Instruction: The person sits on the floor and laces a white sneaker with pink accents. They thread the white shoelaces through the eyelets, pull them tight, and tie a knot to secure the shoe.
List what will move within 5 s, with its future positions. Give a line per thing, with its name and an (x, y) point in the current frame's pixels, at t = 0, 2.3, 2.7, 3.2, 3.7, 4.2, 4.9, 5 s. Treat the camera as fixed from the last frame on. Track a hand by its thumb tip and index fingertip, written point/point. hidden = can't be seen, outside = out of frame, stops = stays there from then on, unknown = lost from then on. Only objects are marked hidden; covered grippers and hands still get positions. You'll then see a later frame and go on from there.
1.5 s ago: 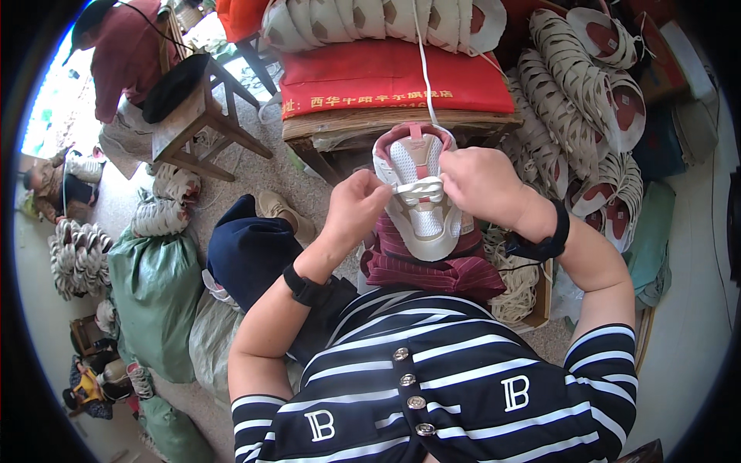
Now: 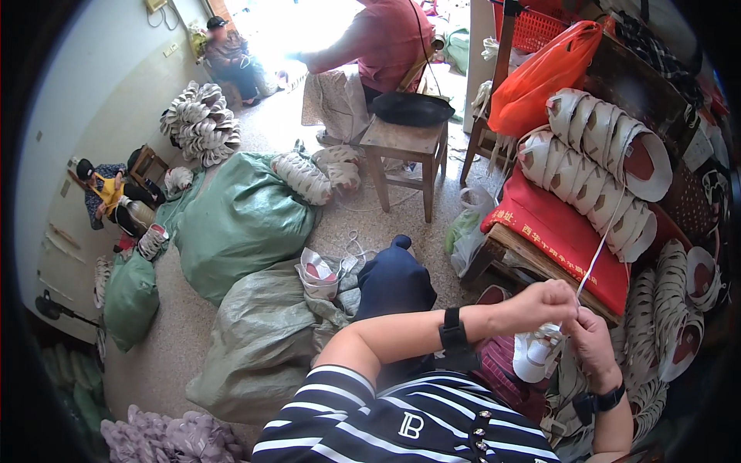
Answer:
white and pink sneaker upper: (537, 351) (541, 335) (541, 336) (542, 337) (546, 341) (549, 333) (545, 337) (544, 338)
white shoelace: (559, 329) (529, 324) (528, 325) (538, 325) (560, 334) (557, 338) (549, 331) (548, 331)
left hand: (573, 310)/(568, 317) (532, 282)/(539, 277) (527, 286)/(532, 281) (526, 306)/(528, 304) (539, 321)/(541, 310) stops
right hand: (565, 323)/(567, 330) (554, 314)/(558, 304) (547, 309)/(550, 294) (550, 302)/(551, 300) (573, 269)/(574, 265) (495, 383)/(497, 382) (569, 319)/(573, 317) (564, 323)/(567, 322)

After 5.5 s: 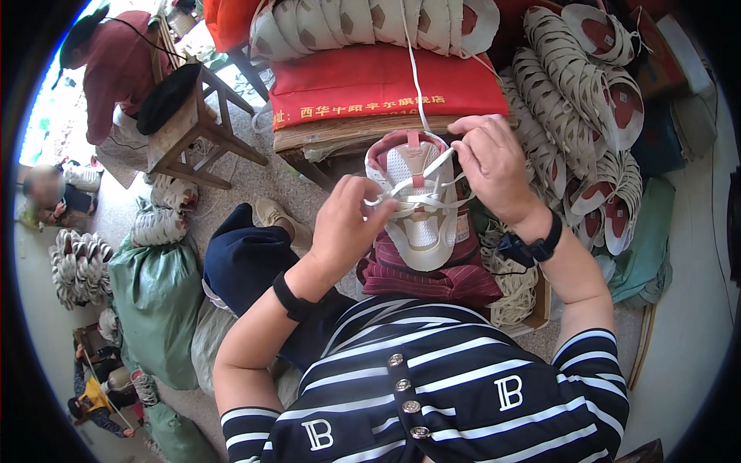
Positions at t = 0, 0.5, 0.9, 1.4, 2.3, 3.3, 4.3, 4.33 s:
left hand: (385, 202)/(375, 196) (325, 178)/(327, 170) (232, 174)/(231, 170) (340, 187)/(343, 186) (379, 194)/(369, 189) (155, 198)/(162, 185) (378, 188)/(378, 167) (378, 188)/(378, 166)
right hand: (462, 146)/(466, 146) (482, 136)/(484, 138) (628, 102)/(626, 109) (564, 109)/(551, 107) (662, 113)/(655, 102) (564, 139)/(560, 136) (440, 178)/(432, 158) (441, 177)/(433, 157)

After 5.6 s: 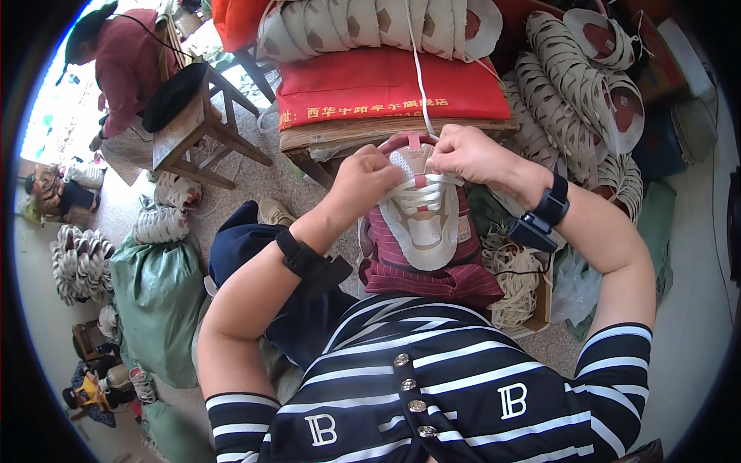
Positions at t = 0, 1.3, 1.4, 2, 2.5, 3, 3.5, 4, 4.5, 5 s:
white and pink sneaker upper: hidden hidden hidden hidden hidden hidden hidden hidden (365, 202) (338, 202)
left hand: (397, 166)/(393, 179) (312, 147)/(332, 154) (328, 150)/(347, 158) (342, 179)/(348, 185) (371, 183)/(370, 193) (375, 173)/(373, 162) (386, 170)/(380, 176) (371, 137)/(376, 142) (353, 191)/(341, 191) (325, 218)/(327, 214)
right hand: (430, 165)/(436, 169) (505, 109)/(501, 89) (490, 130)/(485, 122) (448, 167)/(452, 162) (447, 166)/(450, 159) (451, 163)/(446, 147) (436, 164)/(443, 163) (432, 137)/(439, 134) (454, 150)/(441, 153) (454, 149)/(446, 149)

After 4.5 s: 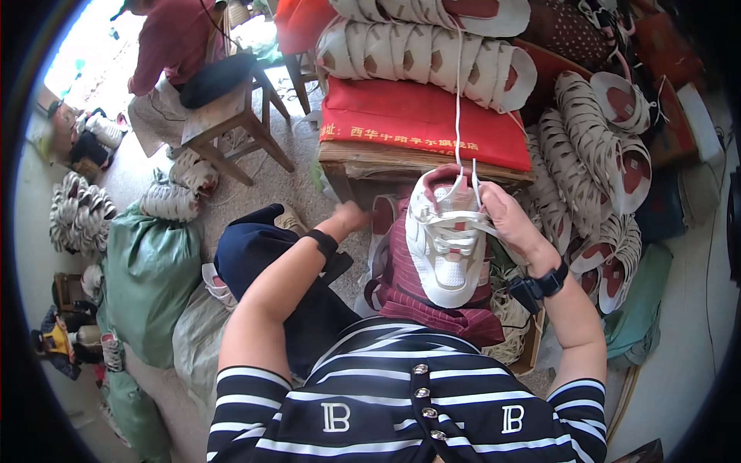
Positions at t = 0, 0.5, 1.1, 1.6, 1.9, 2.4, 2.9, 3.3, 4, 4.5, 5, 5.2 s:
white and pink sneaker upper: (447, 240) (451, 236) (444, 291) hidden hidden hidden hidden hidden hidden hidden hidden hidden
white and pink sneaker upper: (383, 226) (363, 218) (424, 196) (446, 228) (441, 233) (448, 236) (438, 228) (435, 226) (451, 230) stops
white shoelace: hidden hidden hidden hidden hidden hidden (520, 301) (510, 288) (498, 221) (498, 247) (507, 304) (499, 316)
left hand: (374, 213)/(362, 211) (350, 230)/(351, 228) (462, 238)/(466, 221) (426, 188)/(410, 154) (443, 216)/(423, 158) (448, 211)/(432, 167) (437, 204)/(423, 165) (425, 207)/(416, 165) (426, 232)/(438, 246) (401, 257)/(409, 275) (354, 322)/(355, 332) (294, 324)/(302, 340)
right hand: (482, 192)/(470, 193) (483, 191)/(474, 190) (454, 200)/(456, 173) (479, 211)/(488, 176) (488, 209)/(487, 178) (470, 194)/(467, 168) (525, 291)/(522, 296) (514, 279)/(513, 283) (574, 214)/(576, 213) (604, 237)/(605, 237) (641, 260)/(643, 253) (648, 271)/(649, 263)

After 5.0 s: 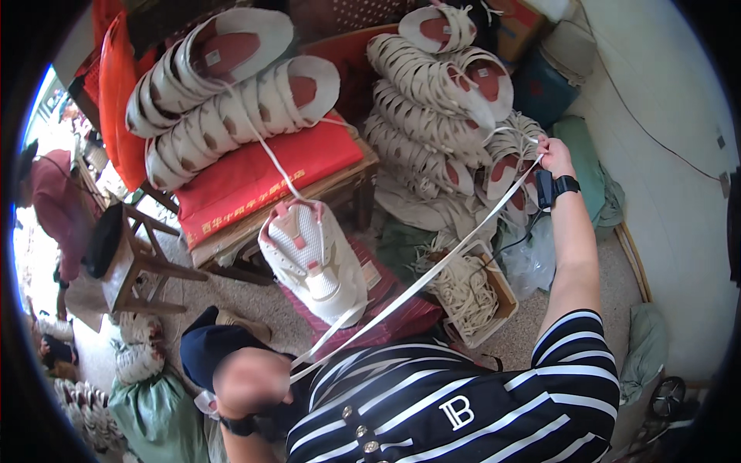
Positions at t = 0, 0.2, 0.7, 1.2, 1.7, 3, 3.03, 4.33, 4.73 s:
white and pink sneaker upper: (315, 263) (315, 263) (315, 263) (313, 262) (316, 262) (323, 258) (323, 257) (329, 256) (329, 256)
white shoelace: (423, 281) (421, 298) (397, 295) (327, 262) (321, 269) (328, 261) (327, 261) (329, 258) (333, 257)
left hand: (273, 389)/(286, 395) (237, 414)/(253, 423) (300, 321)/(303, 315) (321, 280)/(312, 261) (323, 283)/(314, 265) (326, 281)/(313, 270) (326, 280)/(313, 270) (154, 395)/(150, 390) (126, 390)/(127, 388)
right hand: (543, 141)/(541, 134) (558, 144)/(554, 138) (477, 141)/(474, 139) (336, 260)/(337, 254) (331, 265)/(332, 257) (327, 263)/(324, 256) (327, 263)/(325, 255) (460, 214)/(460, 218) (523, 217)/(522, 211)

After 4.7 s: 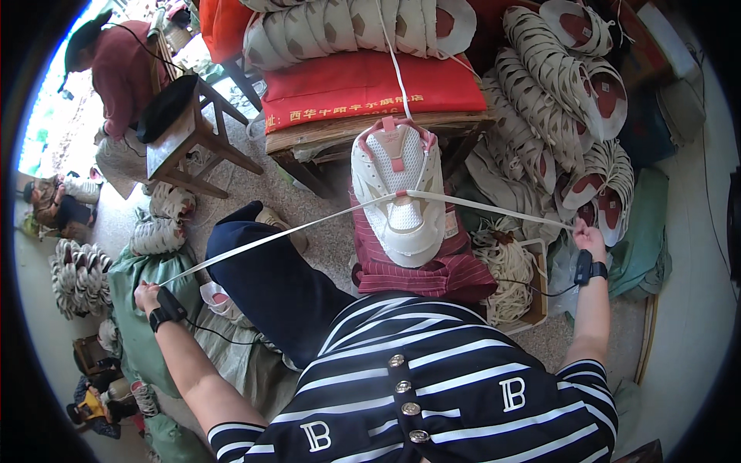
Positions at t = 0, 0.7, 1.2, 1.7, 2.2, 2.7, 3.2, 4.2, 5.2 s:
white shoelace: (399, 194) (387, 195) (391, 193) (380, 200) (388, 195) (392, 197) (397, 194) (391, 188) (427, 122)
left hand: (135, 278)/(137, 275) (346, 188)/(351, 188) (372, 203)/(369, 212) (365, 200)/(358, 204) (364, 207)/(373, 178) (371, 204)/(366, 191) (391, 158)/(386, 163) (374, 155)/(375, 157) (396, 188)/(420, 179)
right hand: (582, 227)/(583, 221) (432, 177)/(425, 174) (416, 193)/(424, 196) (408, 203)/(406, 196) (418, 191)/(402, 170) (412, 192)/(403, 175) (413, 193)/(405, 176) (392, 134)/(386, 145) unknown

